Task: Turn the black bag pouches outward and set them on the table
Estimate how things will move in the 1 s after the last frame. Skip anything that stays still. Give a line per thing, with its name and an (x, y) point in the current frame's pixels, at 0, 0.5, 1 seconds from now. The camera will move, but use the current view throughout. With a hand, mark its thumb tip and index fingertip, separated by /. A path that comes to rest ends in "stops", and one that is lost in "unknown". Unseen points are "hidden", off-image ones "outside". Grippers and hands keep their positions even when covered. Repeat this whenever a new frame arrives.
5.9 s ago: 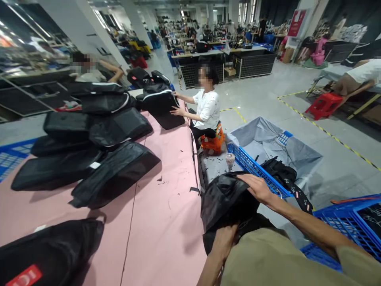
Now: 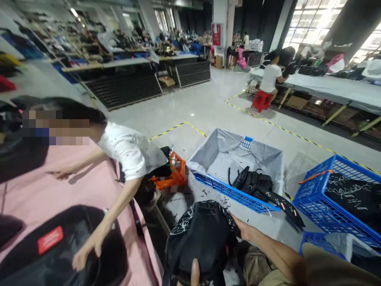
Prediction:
black backpack with white scribble print: hidden (194, 262) (231, 246)

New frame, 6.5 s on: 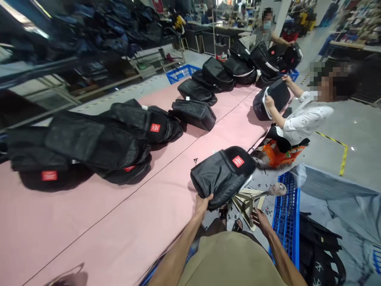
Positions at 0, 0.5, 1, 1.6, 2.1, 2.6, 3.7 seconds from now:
black and white NEW YORK backpack with red label: hidden (214, 193) (198, 182) (204, 184) (211, 192) (213, 198) (259, 235)

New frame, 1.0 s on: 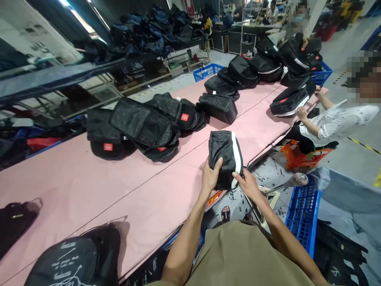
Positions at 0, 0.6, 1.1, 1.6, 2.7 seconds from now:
black and white NEW YORK backpack with red label: (225, 159) (227, 164) (234, 170) (234, 177) (277, 211)
left hand: (221, 158)/(218, 155) (208, 161)/(208, 159) (216, 171)/(216, 167) (215, 166)/(213, 162) (277, 191)/(291, 174)
right hand: (234, 173)/(236, 176) (249, 172)/(248, 182) (253, 157)/(254, 159) (266, 185)/(268, 185) (316, 201)/(307, 204)

